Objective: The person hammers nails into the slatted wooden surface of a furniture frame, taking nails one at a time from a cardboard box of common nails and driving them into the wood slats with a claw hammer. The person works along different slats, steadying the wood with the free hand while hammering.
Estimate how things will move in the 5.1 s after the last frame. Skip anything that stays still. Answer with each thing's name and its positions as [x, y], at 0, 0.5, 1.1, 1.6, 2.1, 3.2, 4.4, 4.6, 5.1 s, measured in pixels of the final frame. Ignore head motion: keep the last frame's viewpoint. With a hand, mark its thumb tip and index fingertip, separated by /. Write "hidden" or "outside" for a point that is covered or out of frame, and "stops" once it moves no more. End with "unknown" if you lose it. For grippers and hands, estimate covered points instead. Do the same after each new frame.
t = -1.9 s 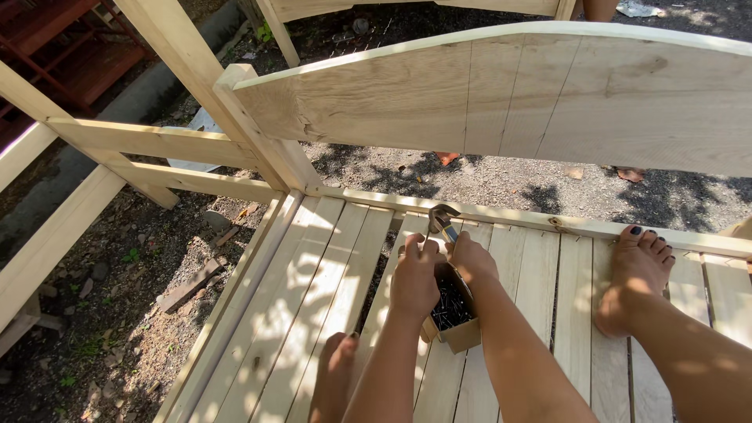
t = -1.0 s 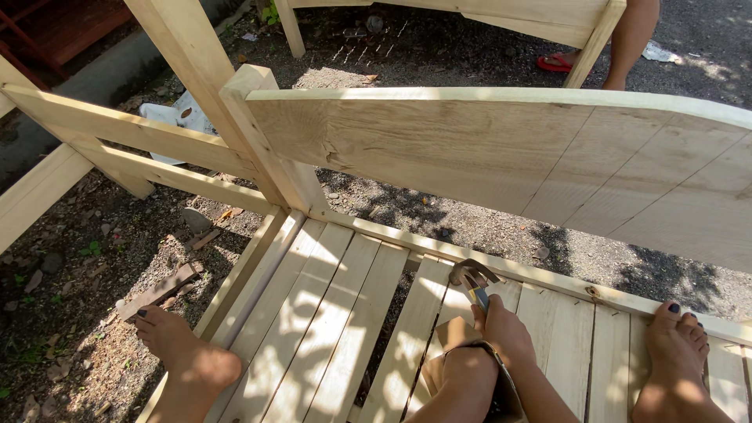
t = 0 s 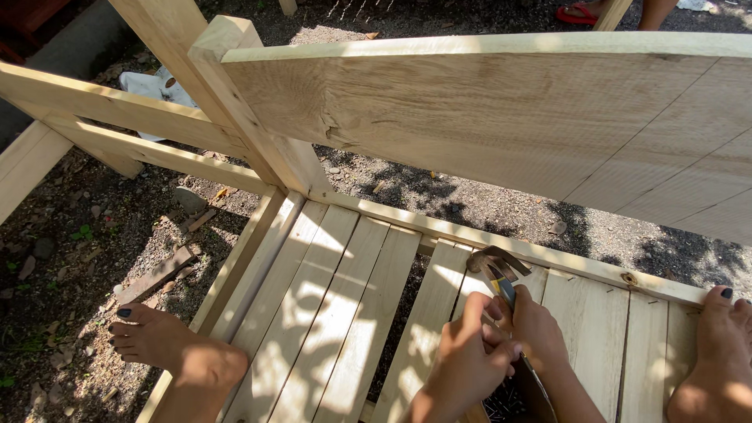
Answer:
claw hammer with yellow and grey handle: [505, 288] [505, 299] [502, 305] [503, 302] [500, 281] [440, 244] [496, 262] [510, 277] [493, 274]
small steel nail: [490, 322] [377, 246] [399, 234] [403, 233] [403, 230] [408, 233] hidden hidden hidden
left hand: [509, 350]/[498, 331] [389, 244]/[389, 240] [400, 234]/[397, 235] [403, 234]/[398, 235] [403, 229]/[399, 234] [409, 233]/[403, 237] [403, 247]/[405, 241] [496, 341]/[501, 345] [478, 356]/[476, 354]
right hand: [497, 300]/[515, 307] [496, 309]/[511, 310] [496, 318]/[509, 316] [495, 314]/[509, 315] [491, 292]/[499, 296] [435, 252]/[443, 250] [487, 273]/[498, 280] [499, 283]/[508, 294] [487, 286]/[502, 291]

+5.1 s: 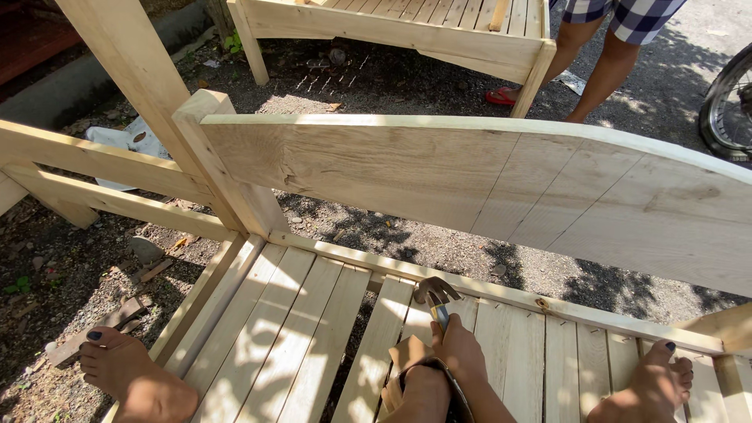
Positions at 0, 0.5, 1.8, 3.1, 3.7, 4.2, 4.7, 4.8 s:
claw hammer with yellow and grey handle: [439, 313] [440, 313] [441, 313] [453, 310] [463, 324] [462, 326] [441, 309] [423, 289]
small steel nail: hidden hidden [415, 329] [316, 289] [331, 262] stops
left hand: [425, 389]/[424, 387] [426, 396]/[426, 392] [413, 312]/[419, 317] [320, 285]/[319, 283] [333, 260]/[329, 262] stops
right hand: [435, 324]/[449, 328] [435, 322]/[449, 326] [437, 324]/[450, 329] [445, 323]/[458, 323] [453, 334]/[463, 341] [452, 336]/[466, 343] [432, 320]/[442, 323] [414, 301]/[427, 308]

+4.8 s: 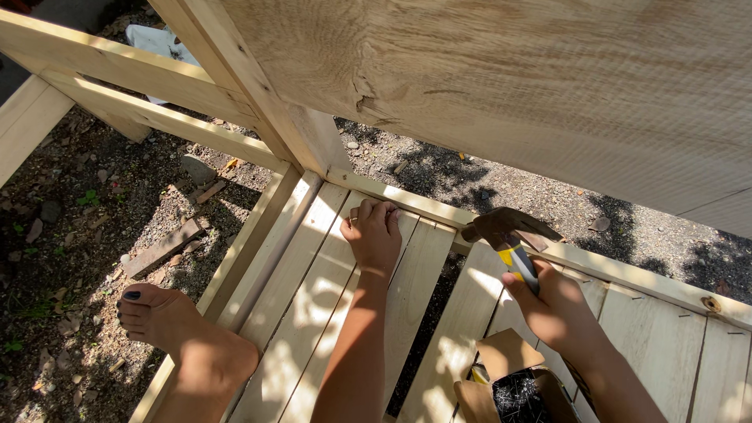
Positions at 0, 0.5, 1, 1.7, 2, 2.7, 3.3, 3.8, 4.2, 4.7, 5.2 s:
claw hammer with yellow and grey handle: [517, 261] [467, 219] [467, 218] [435, 220] [443, 208] [444, 209] [504, 262] [495, 259] [522, 251] [538, 259] [512, 263]
left hand: [398, 211]/[392, 210] [401, 213]/[396, 212] [403, 213]/[399, 213] [402, 214]/[398, 208] [395, 217]/[389, 208] [372, 221]/[368, 204] [489, 329]/[480, 304] [464, 337]/[460, 294] [499, 382]/[494, 367] [503, 361]/[503, 344] [521, 374]/[520, 344]
right hand: [505, 276]/[519, 283] [458, 235]/[472, 230] [460, 234]/[473, 230] [431, 232]/[447, 231] [434, 224]/[453, 227] [436, 225]/[452, 230] [491, 271]/[490, 267] [482, 269]/[489, 265] [508, 269]/[523, 262] [526, 271]/[532, 279] [501, 276]/[514, 282]

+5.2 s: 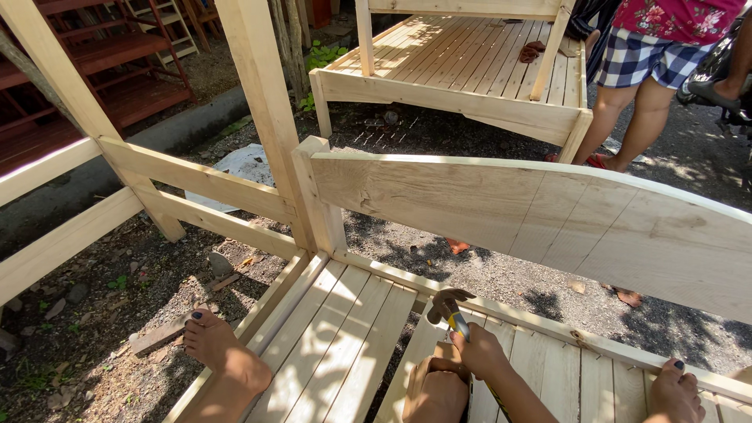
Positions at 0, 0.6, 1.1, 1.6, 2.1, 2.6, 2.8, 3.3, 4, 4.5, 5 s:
claw hammer with yellow and grey handle: [458, 324] [457, 324] [449, 341] [457, 347] [470, 366] [435, 307] [421, 290] [412, 283] [379, 276] [379, 278] [394, 276]
small steel nail: hidden hidden [387, 302] [348, 306] [352, 280] [353, 281] [354, 281] [359, 282] [358, 282] hidden hidden
left hand: [460, 385]/[460, 368] [431, 391]/[433, 394] [393, 298]/[396, 299] [350, 303]/[349, 304] [353, 279]/[353, 276] [352, 281]/[352, 279] [353, 282]/[353, 279] [358, 284]/[348, 272] [360, 283]/[348, 272] [344, 287]/[338, 275] [341, 281]/[336, 272]
right hand: [451, 333]/[462, 340] [452, 336]/[463, 340] [439, 347]/[446, 343] [450, 355]/[458, 354] [465, 374]/[464, 371] [428, 317]/[438, 321] [415, 298]/[423, 299] [407, 291]/[419, 292] [376, 282]/[390, 281] [374, 284]/[387, 282] [390, 287]/[403, 289]

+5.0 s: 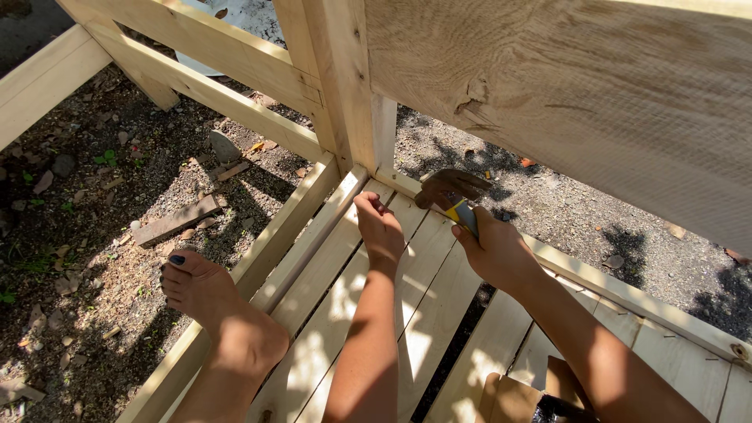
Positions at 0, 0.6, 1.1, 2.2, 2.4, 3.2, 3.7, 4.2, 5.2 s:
claw hammer with yellow and grey handle: [463, 214] [581, 293] [551, 319] [540, 273] [522, 245] [443, 189] [441, 192] [432, 184] [413, 179]
small steel nail: hidden hidden hidden [511, 319] [440, 254] [371, 183] [375, 185] [379, 188] hidden
left hand: [383, 207]/[377, 193] [538, 398]/[549, 396] [508, 378]/[506, 377] [513, 333]/[510, 326] [442, 259]/[437, 246] [370, 181]/[368, 183] [373, 188]/[372, 188] [375, 193]/[372, 191] [370, 197]/[358, 170]
right hand: [456, 230]/[472, 233] [563, 302]/[564, 314] [541, 322]/[538, 325] [533, 284]/[539, 287] [518, 257]/[527, 262] [439, 199]/[452, 206] [438, 203]/[451, 210] [429, 195]/[443, 197] [412, 192]/[429, 196]

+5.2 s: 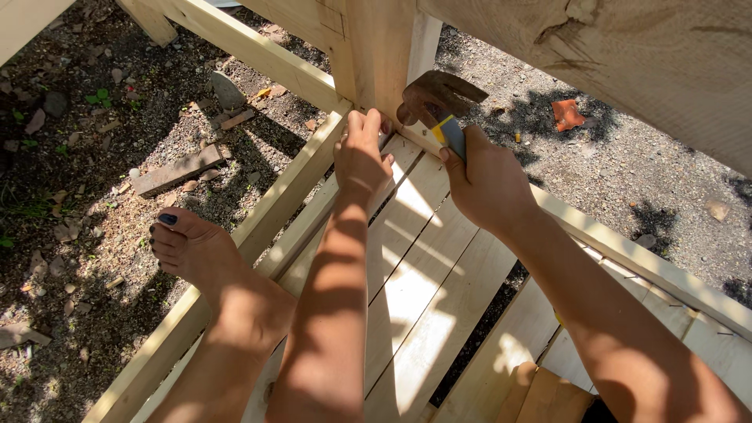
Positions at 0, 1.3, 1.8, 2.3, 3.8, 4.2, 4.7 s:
claw hammer with yellow and grey handle: [449, 136] [459, 138] [490, 163] [619, 273] [590, 409] stops
left hand: [392, 156]/[380, 124] [389, 154]/[376, 119] [396, 172]/[398, 155] [563, 282]/[561, 264] outside outside outside
right hand: [446, 152]/[464, 158] [453, 156]/[471, 161] [484, 177]/[500, 182] [592, 270]/[595, 278] outside outside unknown

